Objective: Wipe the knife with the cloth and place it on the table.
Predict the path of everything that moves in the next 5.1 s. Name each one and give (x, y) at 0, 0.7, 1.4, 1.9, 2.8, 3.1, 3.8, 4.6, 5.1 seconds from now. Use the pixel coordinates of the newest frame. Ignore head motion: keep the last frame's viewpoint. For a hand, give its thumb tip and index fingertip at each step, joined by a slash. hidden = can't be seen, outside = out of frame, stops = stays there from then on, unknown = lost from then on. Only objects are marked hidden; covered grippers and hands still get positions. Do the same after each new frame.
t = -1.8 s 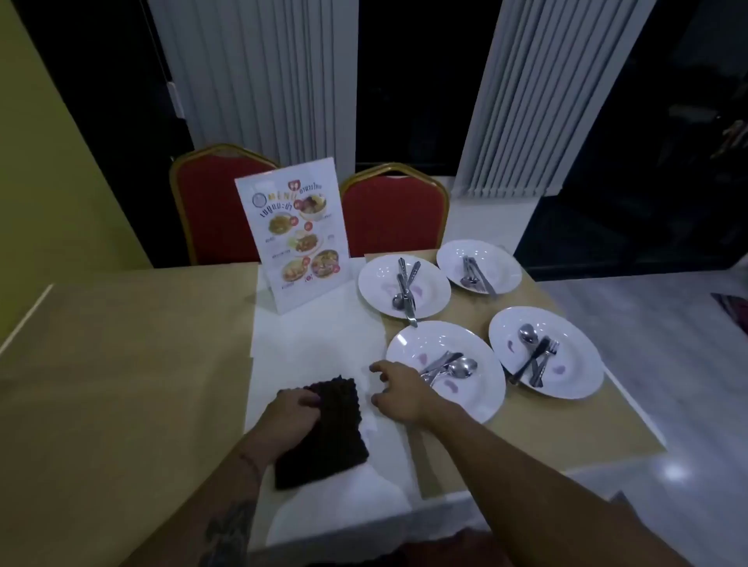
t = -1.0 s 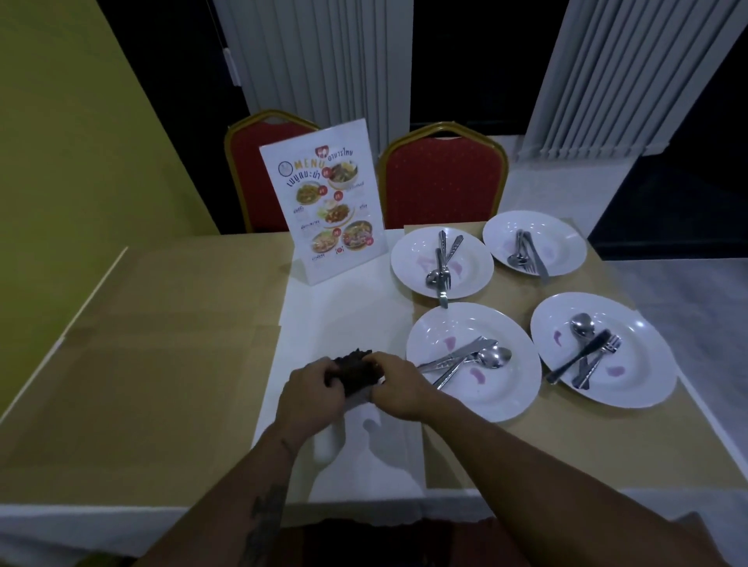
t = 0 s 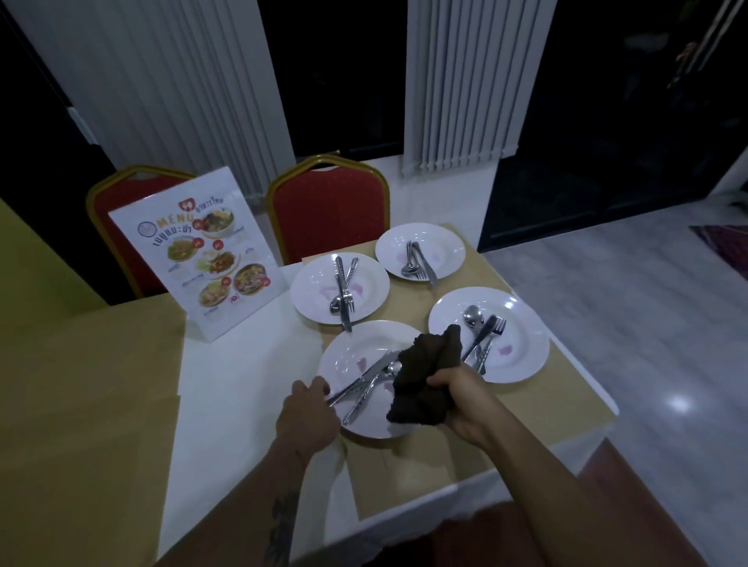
dark cloth: (423, 376) (370, 372) (303, 332) (158, 392) (80, 438) (86, 422) (69, 464) (60, 469) (33, 454)
silver table knife: (362, 379) (333, 369) (260, 384) (154, 386) (77, 377) (96, 410) (62, 404) (40, 417) (72, 457)
left hand: (331, 410)/(327, 397) (316, 397)/(320, 400) (225, 436)/(227, 437) (129, 441)/(127, 442) (57, 352)/(65, 354) (68, 351)/(65, 357) (29, 369)/(33, 369) outside (18, 412)/(17, 419)
right hand: (429, 386)/(417, 357) (370, 362)/(366, 346) (300, 329)/(295, 317) (156, 394)/(149, 371) (103, 434)/(59, 442) (94, 420)/(68, 414) (84, 463)/(49, 472) (82, 462)/(36, 473) (53, 446)/(17, 450)

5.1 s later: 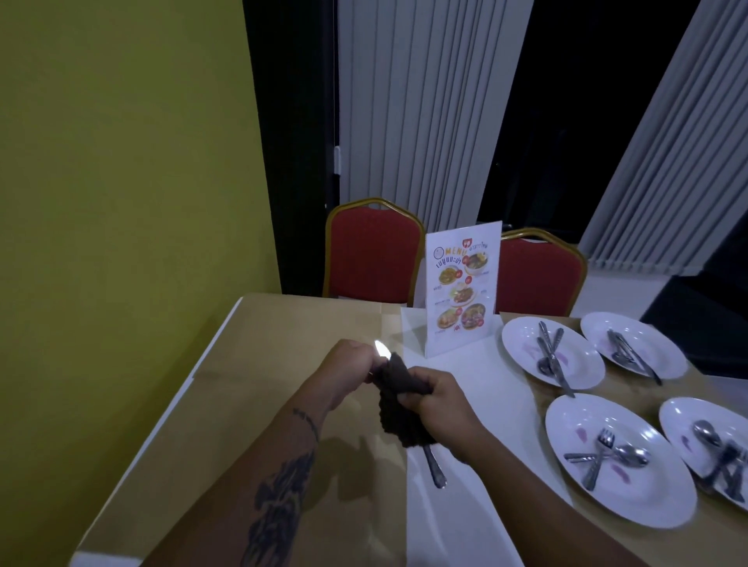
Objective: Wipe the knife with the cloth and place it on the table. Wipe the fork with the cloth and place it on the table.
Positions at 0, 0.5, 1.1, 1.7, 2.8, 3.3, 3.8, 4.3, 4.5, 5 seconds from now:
dark cloth: (400, 401) (418, 412) (433, 410) (444, 448) (423, 484) (409, 487) (423, 501) (504, 483) (587, 486) (690, 485)
silver table knife: (410, 415) (395, 370) (407, 373) (346, 412) (316, 467) (344, 466) (333, 502) (347, 478) stops
left hand: (378, 363)/(380, 368) (361, 343)/(371, 349) (385, 360)/(393, 362) (332, 406)/(344, 409) (320, 470)/(321, 465) (342, 495)/(339, 480) (333, 492)/(335, 485) (405, 441)/(413, 427) (488, 431)/(498, 424) (603, 481)/(589, 473)
right hand: (412, 401)/(393, 393) (423, 407)/(411, 408) (436, 404)/(423, 403) (450, 443)/(437, 444) (428, 478)/(411, 466) (414, 479)/(399, 465) (426, 495)/(412, 478) (502, 469)/(492, 455) (571, 480)/(571, 456) (688, 474)/(672, 455)

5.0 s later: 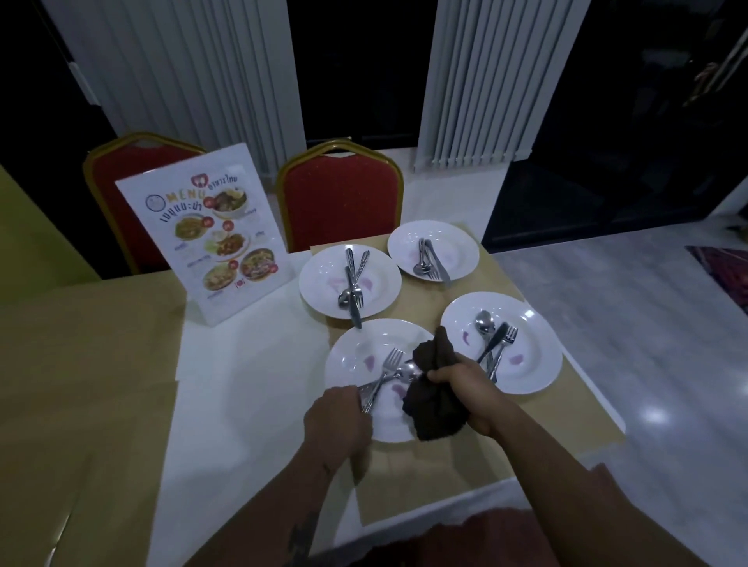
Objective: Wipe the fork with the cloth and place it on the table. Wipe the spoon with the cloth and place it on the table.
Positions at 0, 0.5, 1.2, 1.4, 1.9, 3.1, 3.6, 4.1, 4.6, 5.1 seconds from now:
dark cloth: (434, 390) (399, 376) (272, 416) (228, 448) (97, 561) outside outside (212, 536) (403, 419) (449, 394)
silver fork: (382, 379) (374, 381) (277, 409) (245, 434) (141, 511) (88, 555) (91, 555) (88, 548) (86, 540) (86, 540)
silver spoon: (395, 375) (395, 375) (395, 375) (395, 375) (395, 375) (395, 375) (395, 375) (395, 375) (370, 386) (393, 376)
left hand: (366, 410)/(358, 405) (366, 408)/(369, 409) (255, 459)/(255, 472) (165, 466)/(175, 474) (92, 467)/(90, 476) (80, 521)/(80, 522) (73, 545)/(78, 527) (93, 493)/(96, 488) (333, 400)/(339, 385) (363, 393)/(365, 384)
right hand: (430, 381)/(423, 366) (391, 369)/(390, 349) (274, 405)/(265, 386) (233, 437)/(222, 425) (107, 541)/(83, 527) outside outside (213, 512)/(197, 511) (393, 402)/(387, 387) (452, 381)/(437, 364)

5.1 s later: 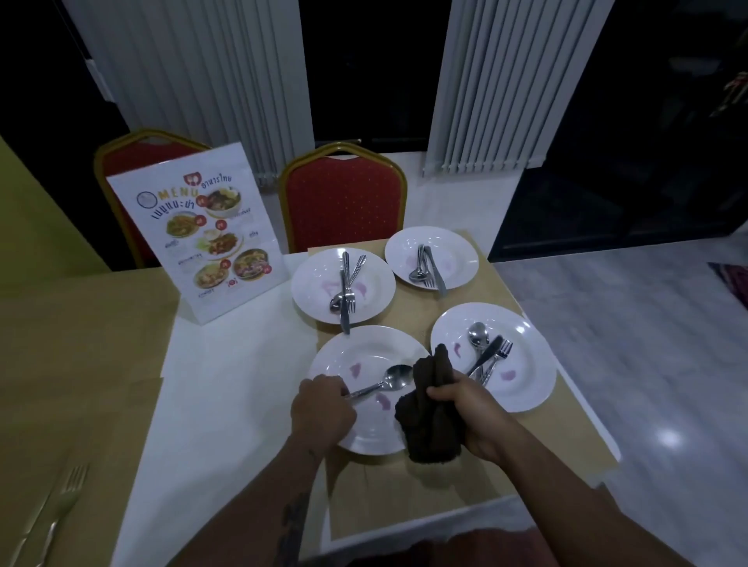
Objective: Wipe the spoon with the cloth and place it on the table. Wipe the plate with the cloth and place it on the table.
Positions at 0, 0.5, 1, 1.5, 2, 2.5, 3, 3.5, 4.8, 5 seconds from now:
dark cloth: (429, 409) (340, 380) (210, 442) (104, 497) outside outside (198, 563) (354, 458) (410, 418) (365, 393)
silver spoon: (378, 386) (327, 397) (208, 427) (134, 475) (74, 488) (100, 532) (89, 537) (88, 528) stops
white plate: (372, 388) (372, 388) (372, 388) (372, 388) (372, 388) (372, 388) (372, 388) (372, 388) (348, 408) (336, 420)
left hand: (343, 402)/(346, 392) (306, 430)/(310, 430) (175, 487)/(174, 485) (82, 436)/(94, 440) (36, 457)/(46, 459) (76, 488)/(88, 489) (71, 483)/(77, 485) (268, 417)/(270, 425) (310, 439)/(322, 426) (285, 442)/(299, 434)
right hand: (433, 396)/(419, 377) (340, 373)/(335, 355) (207, 433)/(208, 407) (108, 482)/(99, 453) outside outside (196, 545)/(185, 546) (358, 424)/(350, 417) (412, 399)/(406, 383) (362, 398)/(364, 371)

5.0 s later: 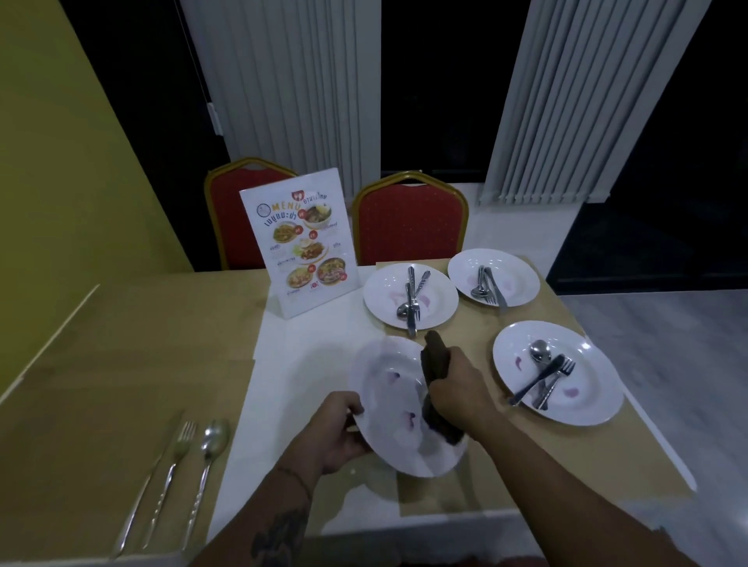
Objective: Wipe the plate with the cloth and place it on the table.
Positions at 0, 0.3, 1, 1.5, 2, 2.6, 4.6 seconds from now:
dark cloth: (437, 383) (352, 394) (297, 388) (318, 309) (370, 363) (226, 361) (182, 439)
white plate: (408, 407) (359, 371) (324, 366) (331, 374) (322, 403) (265, 331) (64, 459)
left hand: (367, 416)/(379, 411) (301, 383)/(324, 384) (240, 338)/(265, 353) (222, 317)/(264, 349) (246, 326)/(277, 326) (129, 308)/(201, 311) outside
right hand: (436, 387)/(436, 365) (355, 440)/(334, 401) (317, 433)/(279, 395) (318, 319)/(329, 277) (368, 360)/(360, 330) (239, 397)/(209, 354) (183, 418)/(177, 421)

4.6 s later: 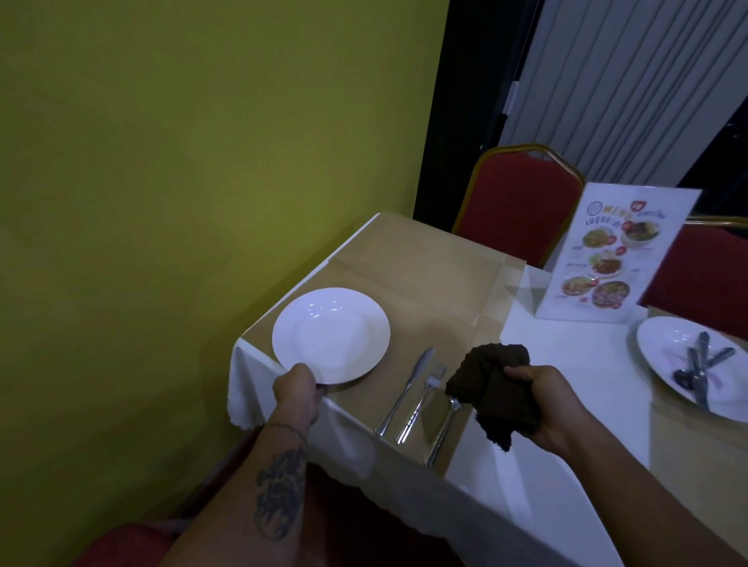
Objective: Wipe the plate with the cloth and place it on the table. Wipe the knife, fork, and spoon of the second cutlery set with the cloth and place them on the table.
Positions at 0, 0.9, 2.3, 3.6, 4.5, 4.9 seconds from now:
dark cloth: (494, 390) (742, 482) outside outside outside outside
white plate: (331, 334) (403, 335) stops
left hand: (309, 374)/(307, 371) (592, 383)/(597, 373) outside outside outside (747, 298)/outside
right hand: (505, 373)/(491, 371) outside/(728, 461) outside outside outside outside

